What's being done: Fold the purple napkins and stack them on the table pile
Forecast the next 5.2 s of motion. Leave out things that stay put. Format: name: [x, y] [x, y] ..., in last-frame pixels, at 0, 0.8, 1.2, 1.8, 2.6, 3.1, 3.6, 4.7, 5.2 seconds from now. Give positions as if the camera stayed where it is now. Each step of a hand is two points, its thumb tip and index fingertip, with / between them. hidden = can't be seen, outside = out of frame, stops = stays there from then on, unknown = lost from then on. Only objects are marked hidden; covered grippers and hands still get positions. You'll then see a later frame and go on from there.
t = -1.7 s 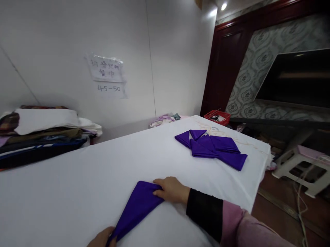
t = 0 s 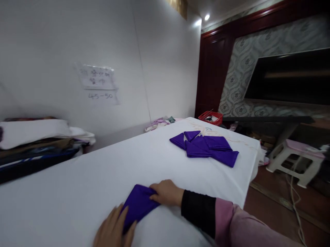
purple cloth napkin: [138, 202] [140, 204] [141, 204] [141, 205] [141, 207] [143, 206] [142, 208] [135, 210] [139, 209]
right hand: [150, 199]/[152, 192] [155, 196]/[155, 195] [159, 195]/[160, 198] [166, 199]/[172, 203] [138, 191]/[140, 189] [138, 191]/[139, 193] [140, 194]/[141, 194] [141, 226]/[135, 202] [151, 227]/[144, 201]

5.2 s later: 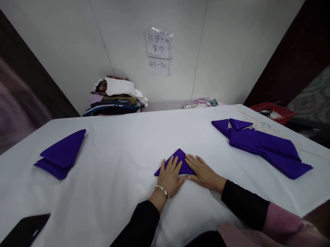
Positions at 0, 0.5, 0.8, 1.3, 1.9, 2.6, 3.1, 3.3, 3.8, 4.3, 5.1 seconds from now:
left hand: [186, 176]/[182, 161] [186, 176]/[182, 161] [185, 174]/[182, 161] [173, 157]/[169, 152] [173, 158]/[171, 162] [174, 159]/[171, 163] [175, 159]/[173, 164] [177, 160]/[175, 163] [175, 157]/[171, 160] [170, 156]/[168, 161] [174, 156]/[170, 161]

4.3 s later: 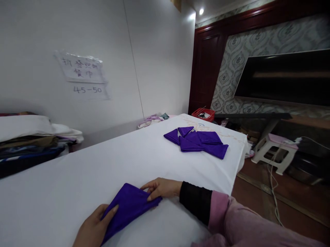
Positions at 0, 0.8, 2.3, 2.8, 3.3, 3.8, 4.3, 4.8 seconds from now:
purple cloth napkin: [127, 205] [129, 207] [131, 210] [131, 209] [133, 210] [133, 210] [127, 212] [130, 212]
left hand: [117, 205]/[116, 213] [119, 204]/[117, 213] [120, 210]/[115, 220] [119, 210]/[116, 215] [142, 209]/[135, 192] [142, 211]/[133, 193] [139, 213]/[133, 195] [139, 211]/[132, 195]
right hand: [147, 205]/[137, 193] [148, 205]/[139, 190] [144, 205]/[140, 197] [148, 201]/[142, 199] [147, 201]/[137, 193] [151, 232]/[141, 207] outside/[127, 215] [134, 229]/[129, 200]

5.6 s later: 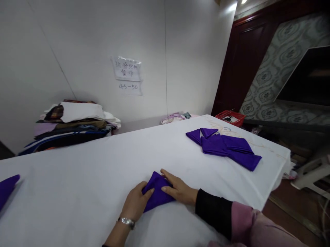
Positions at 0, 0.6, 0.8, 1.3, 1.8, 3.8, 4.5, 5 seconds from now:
purple cloth napkin: [157, 192] [162, 197] [162, 200] [159, 196] [158, 196] [155, 191] [161, 196] [160, 188]
left hand: [153, 187]/[152, 191] [157, 190]/[159, 189] [157, 190]/[157, 191] [150, 190]/[148, 192] [151, 190]/[146, 182] unknown
right hand: [163, 191]/[162, 170] [165, 192]/[161, 187] [165, 197]/[158, 188] [168, 194]/[163, 188] [169, 191]/[166, 185] [179, 203]/[161, 180] [172, 207]/[156, 184] [168, 187]/[163, 170]

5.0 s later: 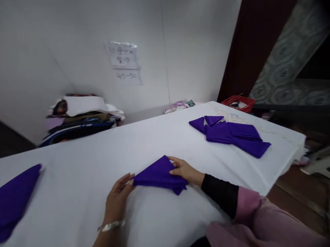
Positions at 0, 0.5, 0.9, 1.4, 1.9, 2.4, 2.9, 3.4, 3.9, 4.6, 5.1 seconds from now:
purple cloth napkin: [162, 175] [164, 174] [159, 174] [152, 187] [142, 195] [141, 191] [140, 189] [138, 187] [138, 192] [141, 195] [145, 195]
left hand: [133, 179]/[130, 175] [140, 182]/[138, 178] [148, 180]/[162, 178] [145, 181]/[147, 178] [139, 181]/[139, 176] [128, 199]/[128, 197] [136, 219]/[138, 214] [145, 215]/[146, 207] [148, 216]/[150, 218] [120, 191]/[124, 184] [123, 177]/[130, 169]
right hand: [169, 174]/[165, 158] [171, 172]/[169, 156] [168, 175]/[168, 155] [163, 188]/[160, 166] [153, 202]/[143, 185] [152, 208]/[142, 196] [152, 201]/[139, 202] [151, 208]/[137, 204] [136, 194]/[128, 183] [135, 183]/[129, 172] [137, 178]/[131, 168]

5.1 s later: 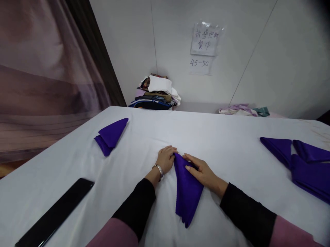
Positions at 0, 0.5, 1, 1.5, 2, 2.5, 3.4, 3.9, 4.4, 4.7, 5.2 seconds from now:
purple cloth napkin: [188, 188] [188, 190] [188, 190] [186, 190] [184, 178] [189, 177] [219, 166] [254, 165] [255, 171] [252, 189] [250, 220]
left hand: [172, 156]/[179, 153] [172, 154]/[177, 150] [171, 154]/[176, 152] [169, 151]/[171, 150] [203, 206]/[200, 179] unknown
right hand: [187, 168]/[184, 155] [187, 168]/[183, 155] [185, 173]/[178, 161] [182, 174]/[177, 163] [183, 174]/[178, 164] [198, 178]/[195, 166] [230, 168]/[234, 150] [267, 165]/[269, 158] [266, 165]/[263, 166] [266, 195]/[264, 200] outside

